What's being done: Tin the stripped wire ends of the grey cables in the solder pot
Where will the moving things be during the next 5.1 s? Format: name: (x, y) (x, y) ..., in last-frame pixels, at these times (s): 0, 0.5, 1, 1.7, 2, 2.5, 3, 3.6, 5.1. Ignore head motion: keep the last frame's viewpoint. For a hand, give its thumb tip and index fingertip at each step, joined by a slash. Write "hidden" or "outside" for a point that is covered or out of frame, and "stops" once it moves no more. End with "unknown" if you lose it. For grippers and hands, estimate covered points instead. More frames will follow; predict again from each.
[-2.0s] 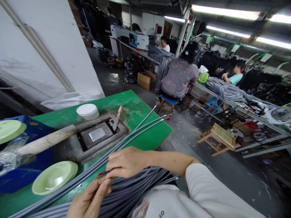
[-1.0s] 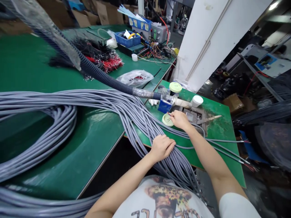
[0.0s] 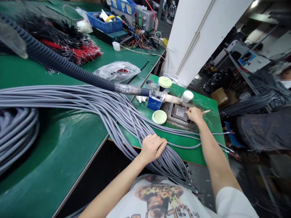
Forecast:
grey cable with stripped wire ends: (187, 148) (187, 147) (182, 145) (180, 145) (186, 147) (188, 147) (189, 151) (198, 164) (201, 171)
left hand: (165, 143)/(166, 143) (165, 143)/(166, 142) (165, 143)/(165, 142) (165, 143)/(165, 143) (165, 143)/(165, 142) (165, 143)/(165, 142) (165, 143)/(166, 142) (181, 133)/(180, 133) (176, 134)/(180, 135)
right hand: (187, 112)/(188, 114) (186, 112)/(187, 113) (168, 112)/(170, 114) (164, 112)/(166, 114) (182, 109)/(185, 112) (184, 111)/(186, 113) (187, 112)/(191, 117) (185, 133)/(186, 137) (188, 133)/(182, 130)

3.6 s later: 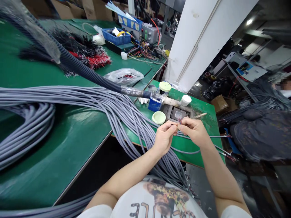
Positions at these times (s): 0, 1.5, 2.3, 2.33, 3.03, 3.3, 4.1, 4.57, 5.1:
grey cable with stripped wire ends: (189, 153) (192, 160) (184, 138) (184, 138) (176, 134) (176, 133) (187, 131) (189, 135) (170, 150)
left hand: (175, 126)/(176, 128) (172, 129)/(175, 131) (165, 141)/(167, 138) (165, 142)/(167, 139) (164, 141)/(166, 139) (164, 141)/(166, 139) (164, 141)/(166, 139) (164, 141)/(166, 138) (171, 141)/(176, 147)
right hand: (179, 127)/(180, 131) (182, 128)/(177, 125) (172, 108)/(169, 108) (171, 107)/(168, 107) (161, 108)/(160, 109) (164, 106)/(162, 107) (186, 108)/(184, 108) (187, 110)/(185, 109) (177, 161)/(167, 160)

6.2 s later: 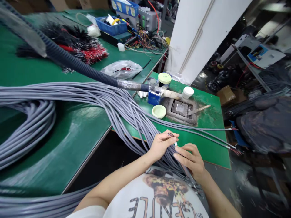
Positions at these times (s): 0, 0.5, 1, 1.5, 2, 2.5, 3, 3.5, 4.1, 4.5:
grey cable with stripped wire ends: (183, 163) (230, 169) stops
grey cable with stripped wire ends: (209, 135) (209, 135) (215, 149) (206, 159) (201, 155) (199, 156) (199, 157) (201, 155) (200, 153) (199, 152)
left hand: (177, 140)/(177, 141) (186, 135)/(187, 131) (187, 146)/(185, 146) (193, 142)/(192, 142) (195, 130)/(193, 132) (192, 131)/(190, 132) (192, 134)/(189, 134) (192, 132)/(189, 132) (188, 130)/(186, 130) (188, 131)/(185, 130)
right hand: (182, 162)/(175, 155) (222, 179)/(219, 171) (227, 155)/(223, 146) (202, 155)/(193, 151) (197, 157)/(187, 154) (195, 158)/(185, 155) (195, 157)/(185, 155) (197, 155)/(187, 150) (196, 152)/(188, 147) (195, 152)/(187, 146)

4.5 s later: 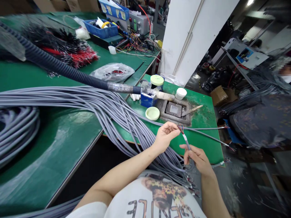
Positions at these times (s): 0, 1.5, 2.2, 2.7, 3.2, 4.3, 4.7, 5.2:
grey cable with stripped wire ends: (190, 151) (195, 169) (192, 166) (190, 164) (182, 156) (173, 141) (180, 143) (181, 142)
left hand: (180, 131)/(177, 130) (184, 134)/(183, 133) (181, 134)/(182, 135) (178, 130)/(179, 131) (163, 124)/(164, 126) (158, 131)/(159, 131) stops
right hand: (189, 151)/(181, 146) (187, 140)/(185, 130) (186, 132)/(186, 135) (186, 129)/(186, 134) (172, 116)/(173, 121) (154, 108)/(156, 110) (179, 106)/(180, 109) (179, 108)/(180, 111)

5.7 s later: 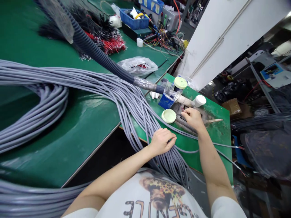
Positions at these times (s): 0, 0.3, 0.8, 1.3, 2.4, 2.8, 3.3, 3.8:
grey cable with stripped wire ends: (189, 153) (184, 150) (189, 153) (191, 153) (197, 165) (195, 164) (200, 168) (198, 167)
left hand: (175, 139)/(175, 139) (175, 138)/(175, 138) (175, 138)/(175, 138) (175, 138)/(175, 139) (185, 126)/(185, 127) (183, 127)/(184, 127) (192, 135)/(194, 132) (195, 141)/(196, 140)
right hand: (183, 113)/(184, 117) (172, 113)/(173, 116) (185, 112)/(185, 114) (194, 116)/(194, 118) (189, 130)/(188, 132) (192, 141)/(188, 140) (196, 136)/(197, 132) (195, 131)/(193, 138)

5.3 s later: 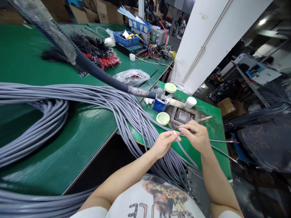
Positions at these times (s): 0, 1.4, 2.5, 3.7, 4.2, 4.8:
grey cable with stripped wire ends: (189, 157) (185, 137) (190, 136) (193, 136) (175, 155) (180, 171)
left hand: (176, 135)/(179, 137) (169, 140)/(170, 137) (168, 139)/(169, 137) (168, 139)/(170, 136) (171, 140)/(175, 148) (175, 148)/(179, 154)
right hand: (182, 129)/(179, 130) (169, 108)/(166, 110) (181, 106)/(179, 108) (191, 111)/(188, 112) (178, 159)/(169, 155) (182, 168)/(173, 164)

